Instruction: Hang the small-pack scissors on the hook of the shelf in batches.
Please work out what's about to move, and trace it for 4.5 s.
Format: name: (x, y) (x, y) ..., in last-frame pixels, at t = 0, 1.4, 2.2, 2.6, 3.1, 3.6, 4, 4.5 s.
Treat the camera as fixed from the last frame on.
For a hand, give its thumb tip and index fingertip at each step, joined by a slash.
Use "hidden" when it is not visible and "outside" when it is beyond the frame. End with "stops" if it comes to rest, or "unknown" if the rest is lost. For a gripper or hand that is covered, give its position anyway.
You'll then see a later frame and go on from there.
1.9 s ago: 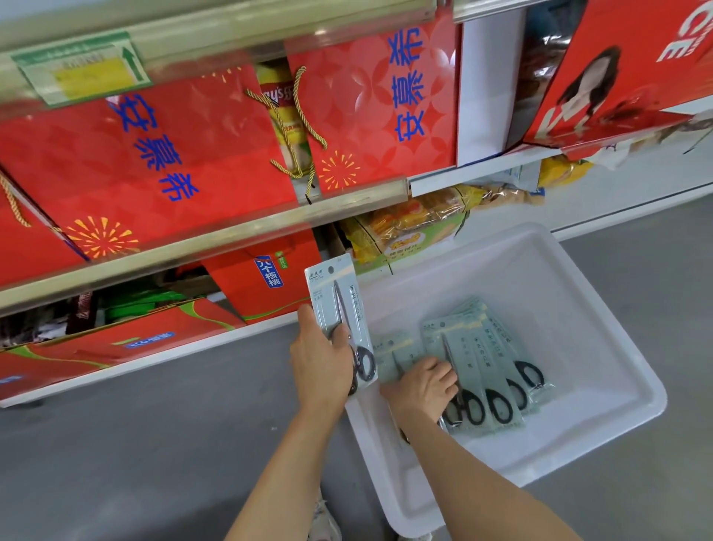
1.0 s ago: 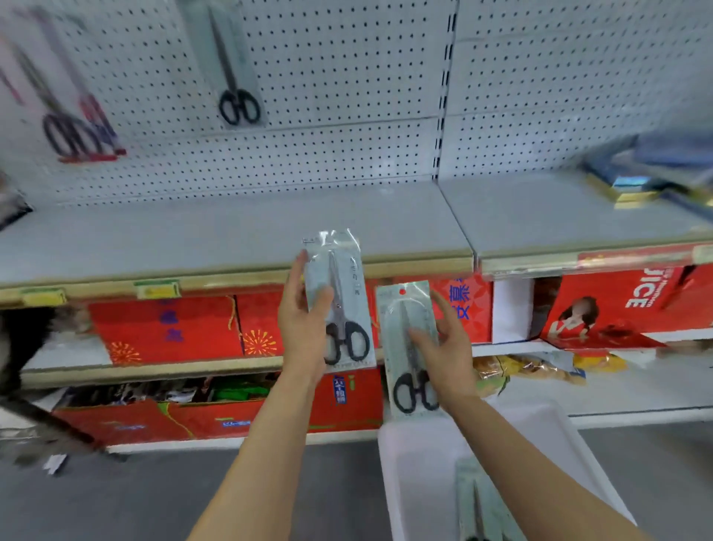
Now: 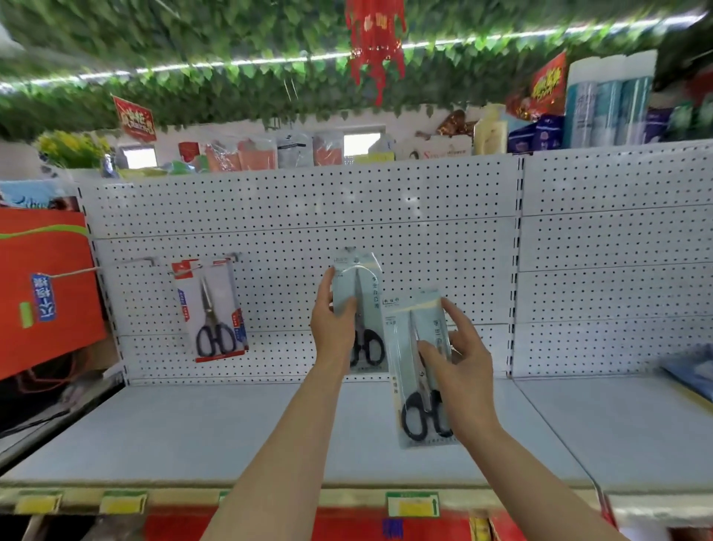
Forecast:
small scissors in pale green pack: (421, 369) (359, 312) (360, 304) stops
left hand: (352, 297)/(332, 264) (350, 280)/(344, 252) (356, 286)/(345, 257) (388, 318)/(371, 281) outside/(588, 528) outside outside outside
right hand: (423, 343)/(441, 298) (359, 287)/(377, 261) (366, 293)/(385, 270) (423, 337)/(438, 302) outside/(677, 521) outside outside outside

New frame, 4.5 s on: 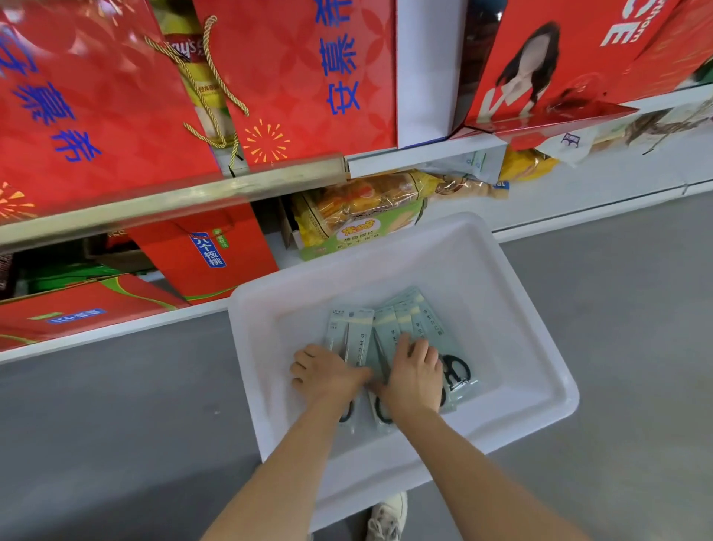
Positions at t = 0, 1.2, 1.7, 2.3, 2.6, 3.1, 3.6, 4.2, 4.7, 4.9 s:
small scissors in pale green pack: (393, 366) (189, 90) hidden hidden hidden hidden hidden hidden hidden hidden
right hand: (367, 391)/(407, 349) outside unknown

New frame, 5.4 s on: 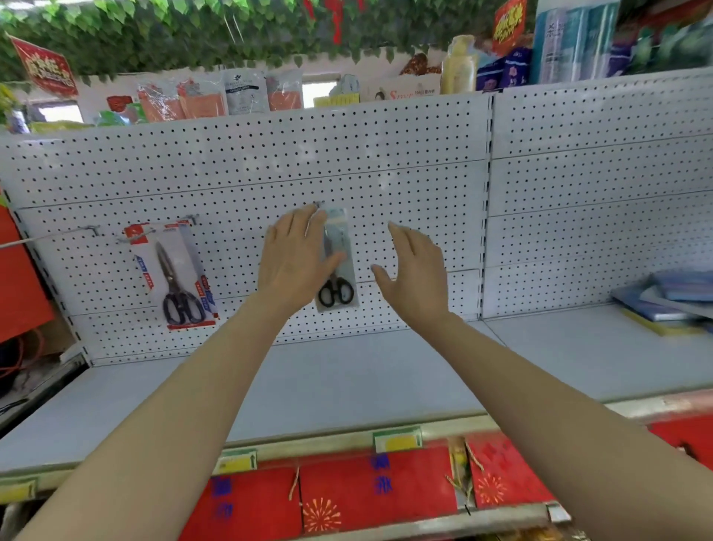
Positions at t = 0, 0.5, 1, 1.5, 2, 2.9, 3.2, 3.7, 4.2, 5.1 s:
small scissors in pale green pack: hidden outside outside outside outside outside outside outside outside (366, 335)
small scissors in pale green pack: hidden hidden hidden outside outside outside outside outside outside (473, 362)
left hand: (338, 251)/(320, 212) (562, 387)/(525, 330) outside outside outside outside outside outside outside/(498, 539) (398, 329)/(317, 290)
right hand: (375, 267)/(393, 227) (606, 389)/(615, 331) outside outside outside outside outside outside outside (461, 332)/(469, 294)

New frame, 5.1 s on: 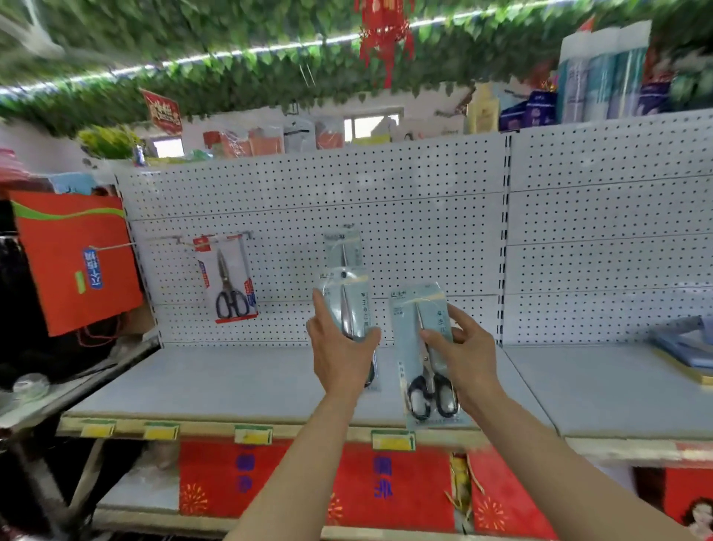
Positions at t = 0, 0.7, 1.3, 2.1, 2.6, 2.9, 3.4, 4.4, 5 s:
small scissors in pale green pack: (348, 327) (341, 275) (341, 271) hidden hidden hidden hidden hidden hidden
small scissors in pale green pack: (426, 355) (392, 306) (377, 297) (350, 282) (349, 280) (355, 278) (345, 279) stops
left hand: (378, 327)/(317, 290) (365, 275)/(319, 244) (357, 282)/(317, 251) (343, 246)/(337, 228) (345, 253)/(338, 232) (346, 256)/(338, 232) (347, 276)/(325, 235) outside outside
right hand: (424, 333)/(435, 303) (389, 286)/(397, 262) (374, 277)/(381, 255) (342, 263)/(350, 250) (344, 266)/(343, 269) (349, 282)/(354, 284) (377, 298)/(396, 284) outside outside

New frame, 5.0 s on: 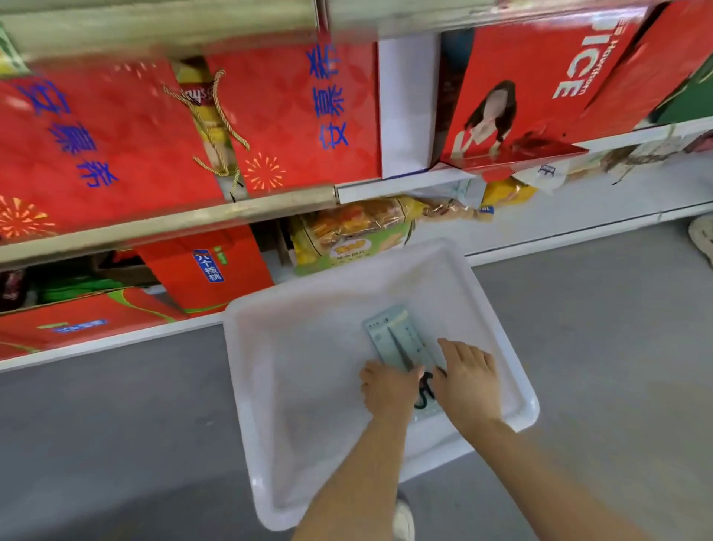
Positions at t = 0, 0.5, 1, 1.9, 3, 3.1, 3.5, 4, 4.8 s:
small scissors in pale green pack: (401, 361) (368, 366) (331, 383) outside hidden hidden hidden hidden hidden
small scissors in pale green pack: hidden (411, 356) (402, 363) outside hidden hidden hidden hidden hidden
left hand: (422, 365)/(373, 368) (396, 366)/(333, 339) (331, 374)/(293, 343) unknown
right hand: (440, 383)/(444, 354) (430, 365)/(434, 344) (395, 376)/(415, 348) outside unknown

